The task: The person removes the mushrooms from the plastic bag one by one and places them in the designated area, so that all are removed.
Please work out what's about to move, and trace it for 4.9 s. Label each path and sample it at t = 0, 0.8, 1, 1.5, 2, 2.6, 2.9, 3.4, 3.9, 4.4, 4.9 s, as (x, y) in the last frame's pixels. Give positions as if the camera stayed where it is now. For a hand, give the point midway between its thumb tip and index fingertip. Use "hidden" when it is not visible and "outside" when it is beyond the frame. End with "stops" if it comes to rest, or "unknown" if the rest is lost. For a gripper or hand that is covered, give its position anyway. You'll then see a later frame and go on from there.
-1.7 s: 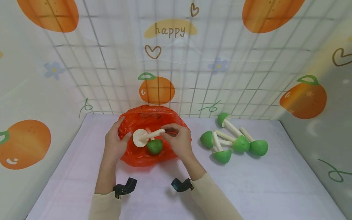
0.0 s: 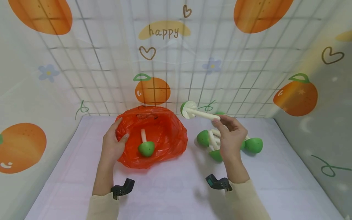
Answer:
green-capped toy mushroom with white stem: (196, 112) (212, 122) (213, 125) (210, 129) (210, 130) (207, 129) stops
right hand: (226, 116) (236, 126) (237, 128) (233, 131) (234, 136) (237, 137) (235, 134) (212, 132) (185, 136) (166, 141) (162, 145)

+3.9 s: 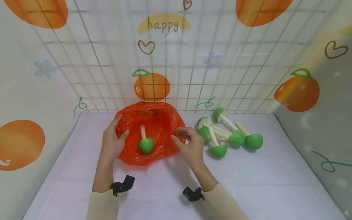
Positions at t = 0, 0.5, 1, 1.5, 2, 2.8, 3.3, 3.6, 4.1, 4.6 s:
green-capped toy mushroom with white stem: (145, 141) (145, 141) (145, 141) (145, 141) (145, 141) (148, 140) (156, 135) (167, 134) (190, 127) (219, 125)
right hand: (185, 132) (166, 138) (162, 141) (162, 142) (161, 143) (164, 142) (174, 140) (184, 139) (208, 134) (235, 132)

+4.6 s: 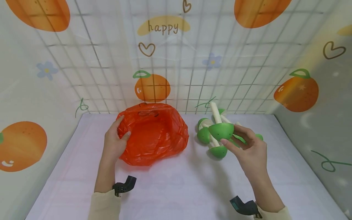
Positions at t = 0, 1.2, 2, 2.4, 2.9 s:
green-capped toy mushroom with white stem: (219, 125) (237, 145) (236, 150) stops
right hand: (235, 133) (253, 149) (251, 153) (250, 155) (249, 155)

